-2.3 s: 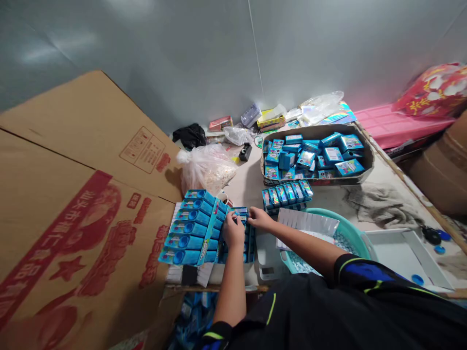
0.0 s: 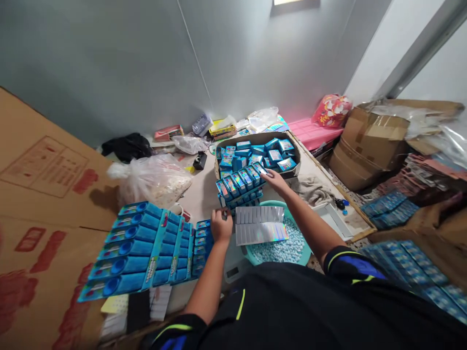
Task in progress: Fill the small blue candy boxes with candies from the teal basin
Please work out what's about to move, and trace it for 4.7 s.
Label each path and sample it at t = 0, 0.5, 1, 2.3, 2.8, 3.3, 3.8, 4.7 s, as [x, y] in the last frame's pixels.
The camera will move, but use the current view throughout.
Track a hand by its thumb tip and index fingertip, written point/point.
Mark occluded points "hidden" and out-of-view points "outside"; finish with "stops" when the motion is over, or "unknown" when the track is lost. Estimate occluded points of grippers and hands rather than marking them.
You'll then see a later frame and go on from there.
stack of silver holographic sheets: [260, 225] [269, 227] [248, 258] [273, 230] [309, 236] [350, 243] [300, 227] [288, 228]
left hand: [230, 213]/[227, 210] [247, 233]/[247, 232] [236, 254]/[238, 258] [261, 239]/[277, 231] outside [329, 243]/[336, 218] [289, 231]/[292, 212] [281, 240]/[283, 216]
right hand: [261, 176]/[264, 171] [291, 228]/[291, 213] [265, 247]/[258, 228] [280, 225]/[275, 220] unknown

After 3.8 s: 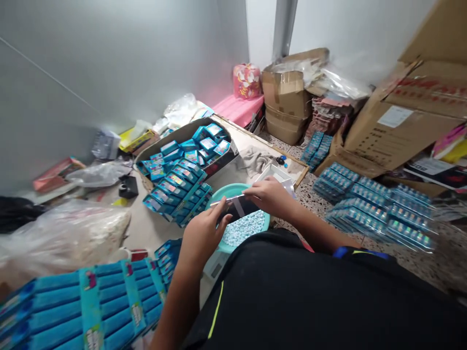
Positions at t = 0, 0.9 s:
stack of silver holographic sheets: [238, 206] [229, 213]
left hand: [228, 216]/[225, 198] [225, 227]/[219, 206]
right hand: [247, 196]/[245, 199] [238, 204]/[234, 204]

